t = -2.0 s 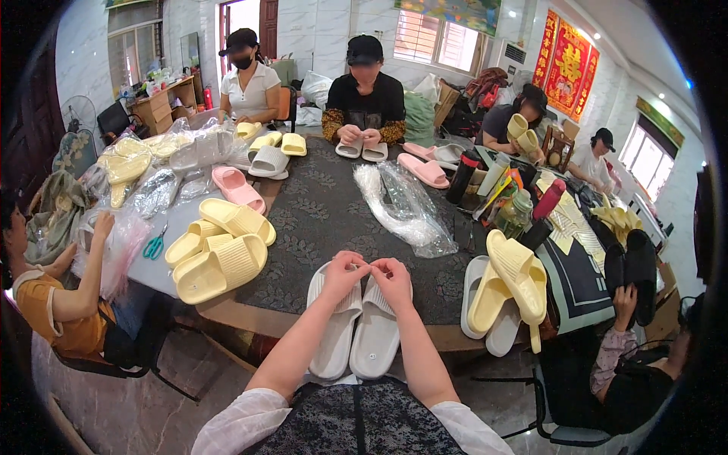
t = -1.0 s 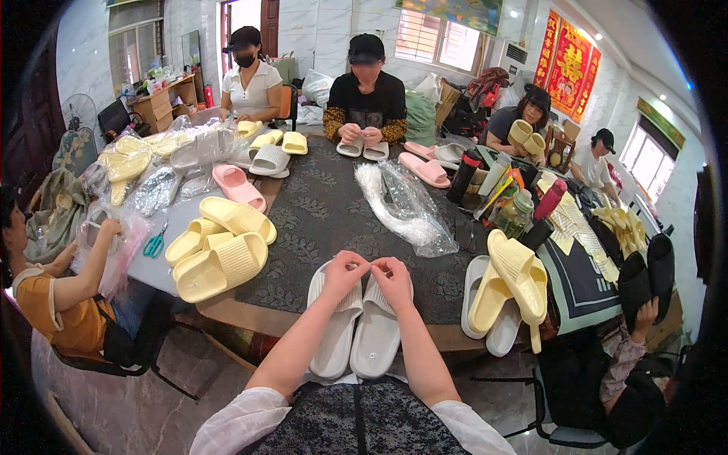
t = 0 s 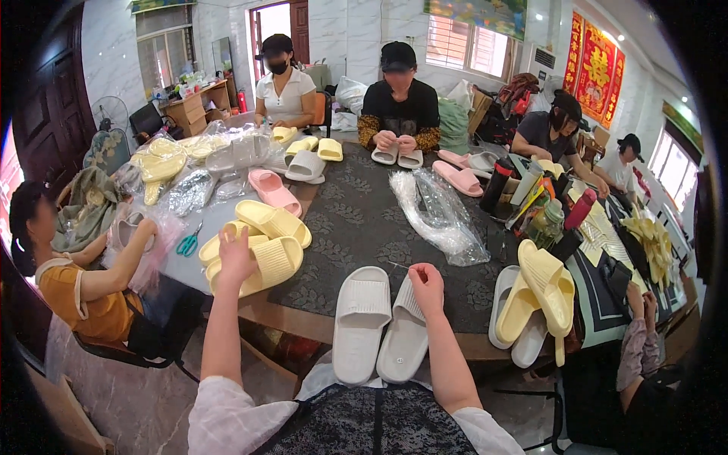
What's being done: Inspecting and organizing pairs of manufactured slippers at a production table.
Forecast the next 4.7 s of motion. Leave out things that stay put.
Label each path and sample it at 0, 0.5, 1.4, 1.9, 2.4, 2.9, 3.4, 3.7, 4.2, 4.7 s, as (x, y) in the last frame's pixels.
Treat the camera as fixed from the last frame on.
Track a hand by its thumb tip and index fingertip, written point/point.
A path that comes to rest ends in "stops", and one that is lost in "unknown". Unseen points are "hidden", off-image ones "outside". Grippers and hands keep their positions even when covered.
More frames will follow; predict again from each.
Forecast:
pair of light gray slippers: (382, 325) (388, 328) (425, 340) (423, 331) (570, 287) (583, 292) (587, 300) stops
pair of yellow slippers: (263, 248) (318, 259) (347, 305) (349, 305) (348, 306) (383, 324) (386, 324) (387, 336) stops
left hand: (252, 261)/(244, 227) (323, 241)/(327, 223) (352, 288)/(342, 265) (349, 291)/(344, 267) (356, 296)/(342, 267) (395, 325)/(374, 286) (386, 280)/(379, 268) (392, 288)/(383, 275) (394, 264)/(395, 263) (396, 269)/(397, 268)
right hand: (411, 271)/(413, 271) (404, 290)/(407, 287) (421, 352)/(444, 349) (424, 340)/(436, 332) (590, 297)/(597, 294) (597, 282)/(607, 282) (411, 284)/(418, 276) (403, 274)/(406, 274) stops

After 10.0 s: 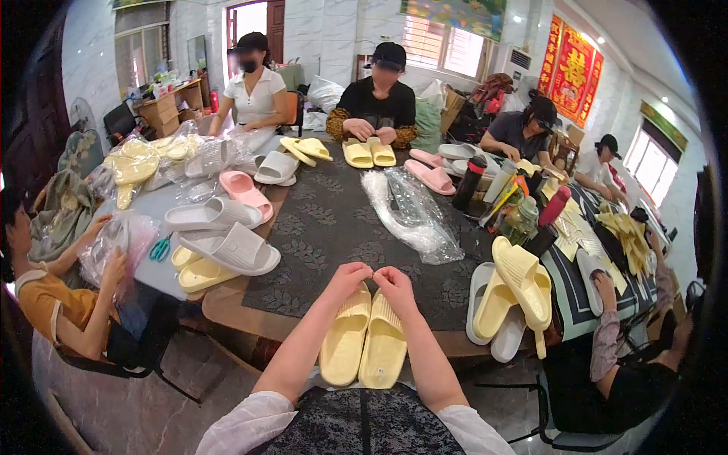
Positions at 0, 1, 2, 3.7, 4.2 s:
pair of yellow slippers: (364, 338) (364, 338) (455, 307) (563, 295) (563, 295)
pair of light gray slippers: (223, 234) (255, 246) (308, 305) (363, 339) (363, 339)
left hand: (370, 271)/(372, 275) (261, 264)/(266, 227) (319, 303)/(306, 286) (374, 267)/(374, 261) (373, 265)/(371, 263)
right hand: (376, 276)/(375, 277) (388, 270)/(393, 270) (460, 319)/(470, 313) (380, 269)/(384, 270) (383, 271)/(385, 270)

